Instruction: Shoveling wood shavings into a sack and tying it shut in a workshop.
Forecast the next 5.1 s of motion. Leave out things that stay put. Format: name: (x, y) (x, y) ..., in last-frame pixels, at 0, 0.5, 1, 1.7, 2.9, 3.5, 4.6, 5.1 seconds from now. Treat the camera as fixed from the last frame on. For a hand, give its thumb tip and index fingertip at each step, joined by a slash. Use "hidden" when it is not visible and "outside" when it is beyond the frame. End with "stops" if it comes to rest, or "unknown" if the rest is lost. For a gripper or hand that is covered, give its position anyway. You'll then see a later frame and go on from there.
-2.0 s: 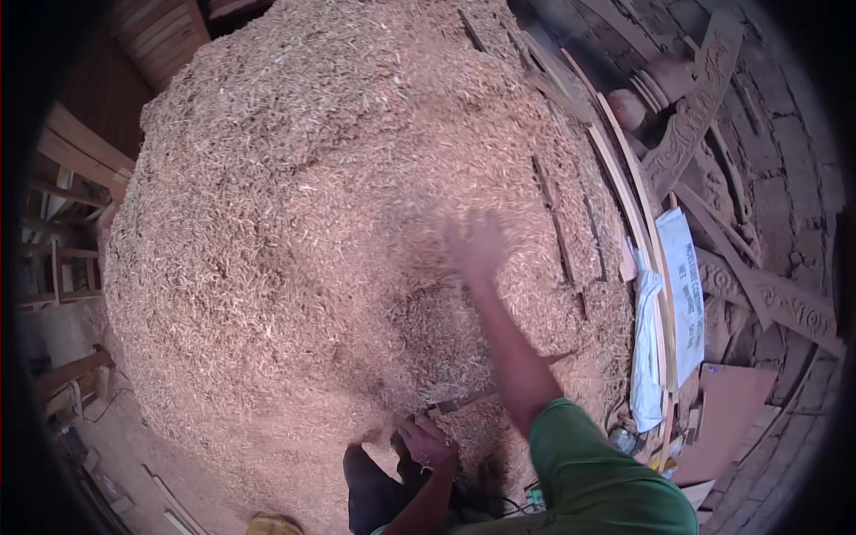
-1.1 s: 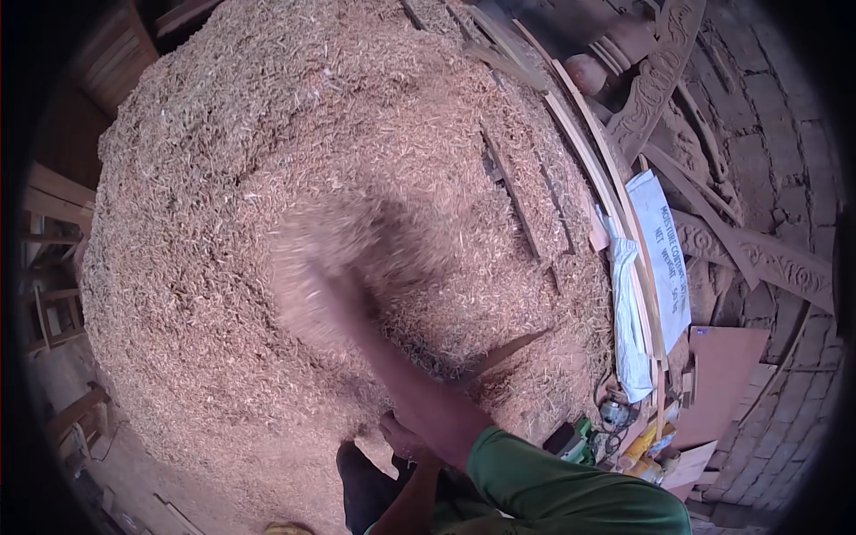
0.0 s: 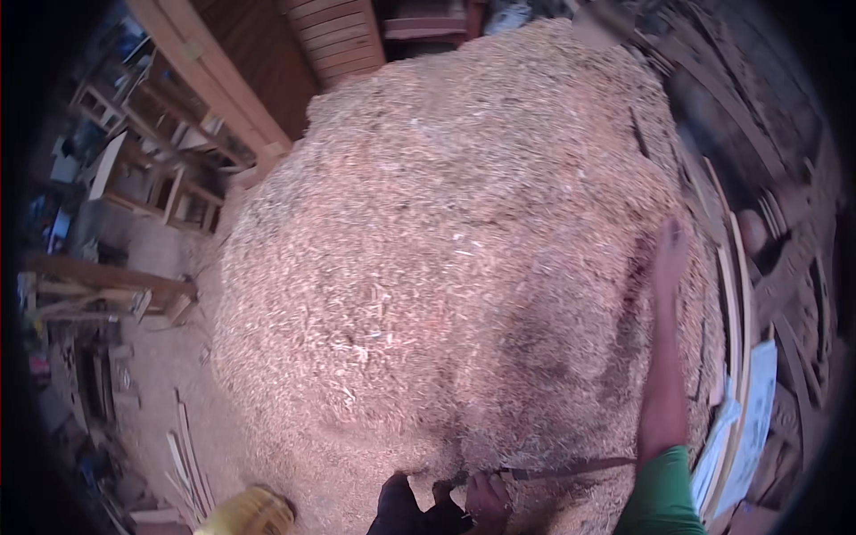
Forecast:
flat wooden plank: (568, 468) (568, 468) (568, 468) (568, 468) (568, 468) (568, 468) (582, 437) (664, 491)
left hand: (498, 474)/(488, 471) (497, 477)/(489, 473) (491, 477)/(483, 472) (501, 478)/(494, 473) (495, 476)/(489, 474) (496, 476)/(490, 477) (382, 440)/(382, 436) (316, 486)/(323, 478)
right hand: (668, 223)/(674, 219) (492, 247)/(496, 249) (618, 249)/(640, 240) (504, 317)/(524, 303) (570, 380)/(575, 389) (499, 382)/(516, 360) outside outside

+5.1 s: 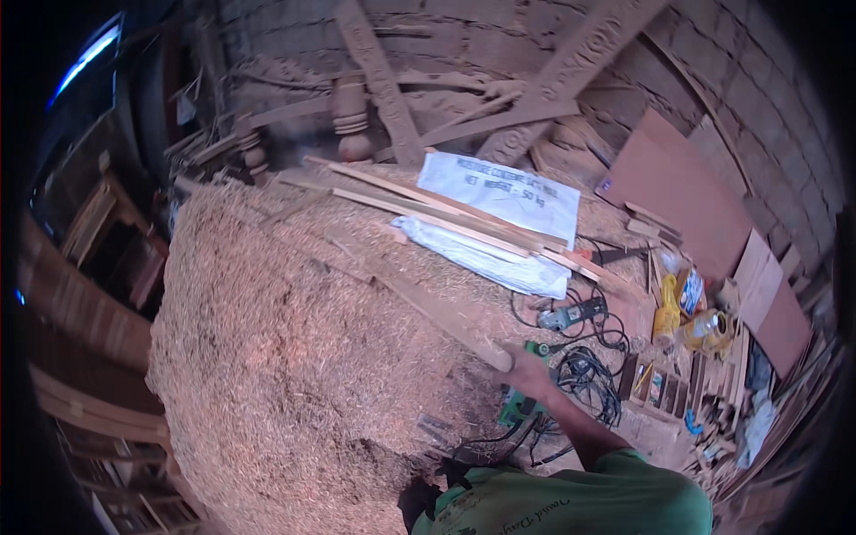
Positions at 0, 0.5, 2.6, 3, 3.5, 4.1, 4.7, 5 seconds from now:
flat wooden plank: (431, 305) (509, 179) hidden hidden (552, 403) stops
right hand: (495, 377)/(502, 349) (585, 219)/(597, 198) (562, 513)/(560, 515) outside outside outside outside outside

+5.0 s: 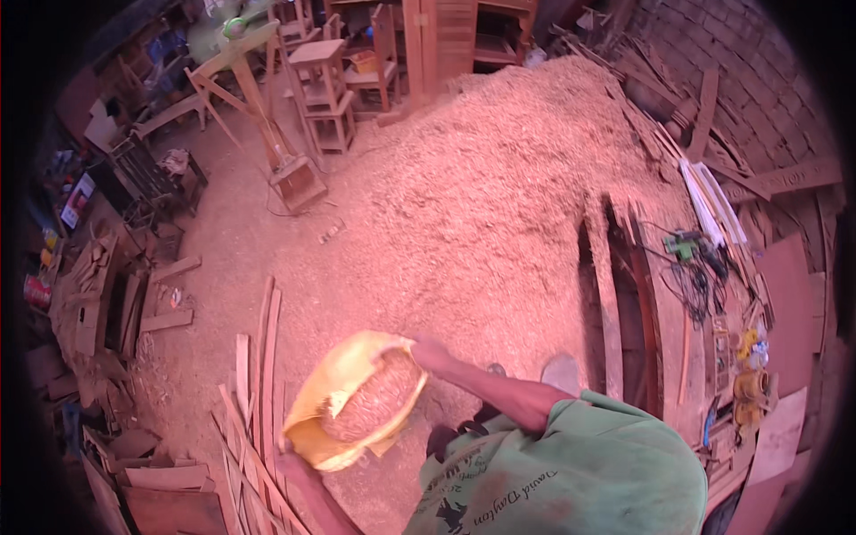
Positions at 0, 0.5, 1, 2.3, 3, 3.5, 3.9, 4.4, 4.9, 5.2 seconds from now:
yellow woven sack: (356, 401) (387, 399) (380, 400) (386, 396) (376, 387) (353, 370) stops
metal shovel with red D-handle: (560, 376) (560, 376) (560, 376) (560, 376) (560, 376) (560, 376) (549, 418) (548, 408) (564, 384) (559, 379)
left hand: (289, 442)/(284, 438) (319, 429)/(317, 431) (291, 435)/(292, 437) (334, 449)/(331, 453) (432, 359)/(412, 330) (492, 382)/(486, 357) (533, 366)/(528, 358) (546, 401)/(536, 399) (555, 401)/(548, 404) (553, 397)/(548, 400)
right hand: (405, 345)/(402, 344) (432, 365)/(427, 362) (454, 360)/(446, 355) (409, 311)/(413, 307) (622, 429)/(618, 431) (574, 430)/(571, 433) (539, 442)/(544, 443) (540, 428)/(545, 427) (565, 489)/(550, 494) (563, 496)/(546, 493)

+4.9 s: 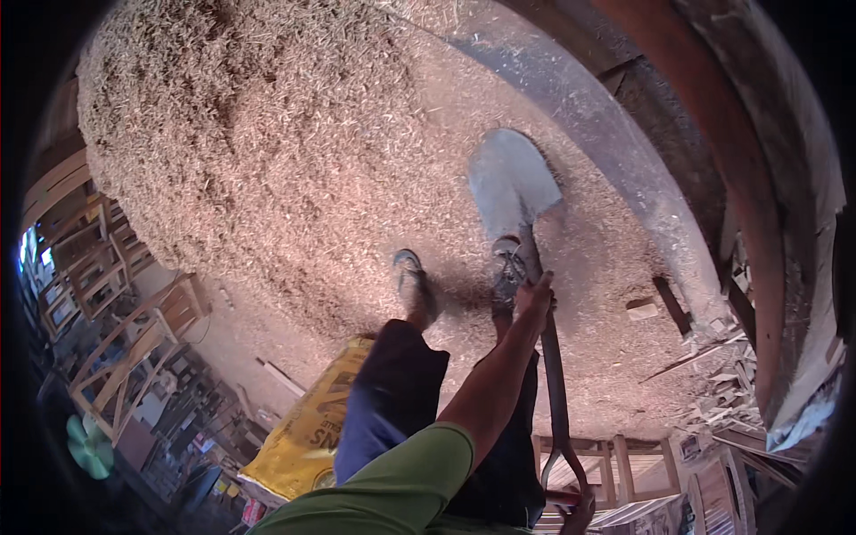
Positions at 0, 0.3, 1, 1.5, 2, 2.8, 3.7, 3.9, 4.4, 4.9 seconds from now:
yellow woven sack: (310, 428) (310, 428) (310, 428) (310, 428) (310, 428) (310, 428) (310, 428) (335, 421) (327, 436) (337, 427)
metal shovel with red D-handle: (532, 265) (516, 256) (265, 165) (85, 396) hidden (272, 520) (277, 522) (275, 514) (250, 506) outside
left hand: (552, 274)/(544, 284) (543, 271)/(539, 276) (307, 132)/(316, 144) (310, 204)/(323, 211) (304, 467)/(337, 414) (250, 503)/(264, 488) (349, 486)/(366, 481) (357, 480)/(369, 474) (355, 517)/(363, 507) (283, 517)/(284, 509)
right hand: (593, 486)/(582, 478) (601, 480)/(576, 477) (520, 306)/(503, 325) (678, 455)/(649, 469) unknown

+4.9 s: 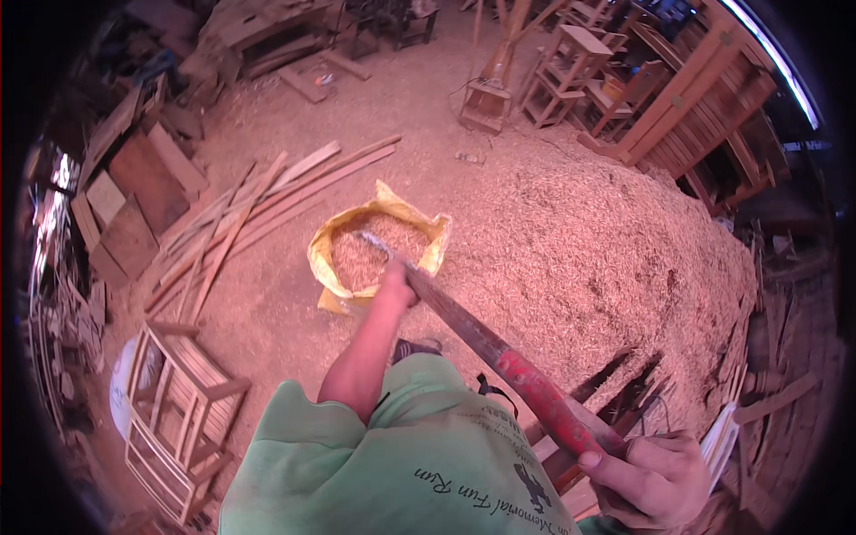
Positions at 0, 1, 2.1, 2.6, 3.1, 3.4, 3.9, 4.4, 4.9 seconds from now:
metal shovel with red D-handle: (431, 294) (496, 408) (595, 370) (581, 428) (534, 385) (506, 324) (463, 268) (506, 300) (569, 432)
left hand: (411, 255)/(421, 267) (478, 408)/(474, 407) (586, 361)/(585, 363) (586, 418)/(583, 422) (542, 364)/(540, 368) (501, 297)/(502, 303) (458, 250)/(458, 256) (529, 293)/(525, 299) (583, 435)/(578, 437)
right hand: (628, 486)/(619, 457) (383, 520)/(376, 518) (504, 475)/(501, 476) outside (615, 526)/(612, 527) (668, 450)/(665, 448) (698, 411)/(708, 403) (623, 525)/(625, 522) outside

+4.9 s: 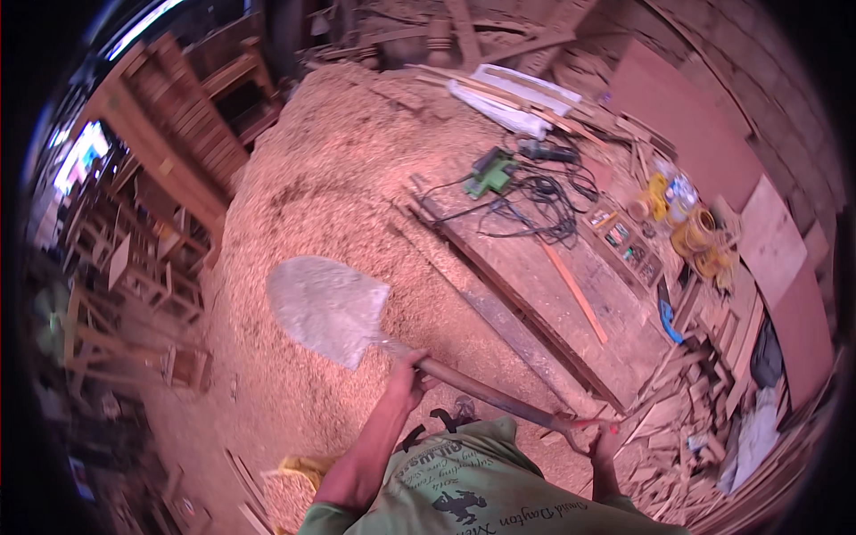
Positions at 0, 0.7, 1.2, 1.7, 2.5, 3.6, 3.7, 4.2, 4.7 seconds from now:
yellow woven sack: (294, 490) (294, 490) (294, 490) (294, 490) (323, 490) (331, 492) (321, 489) (332, 490) (343, 487)
metal shovel with red D-handle: (421, 362) (564, 275) (556, 249) stops
left hand: (422, 350)/(425, 353) (568, 284)/(574, 287) (362, 396)/(362, 397) outside outside outside outside outside (281, 528)/(283, 527)
right hand: (605, 424)/(603, 429) (594, 459)/(595, 461) (623, 390)/(632, 381) (496, 366)/(500, 356) (289, 439)/(290, 434) (323, 449)/(324, 447) (315, 434)/(314, 436) (316, 450)/(317, 454) (319, 459)/(320, 460)

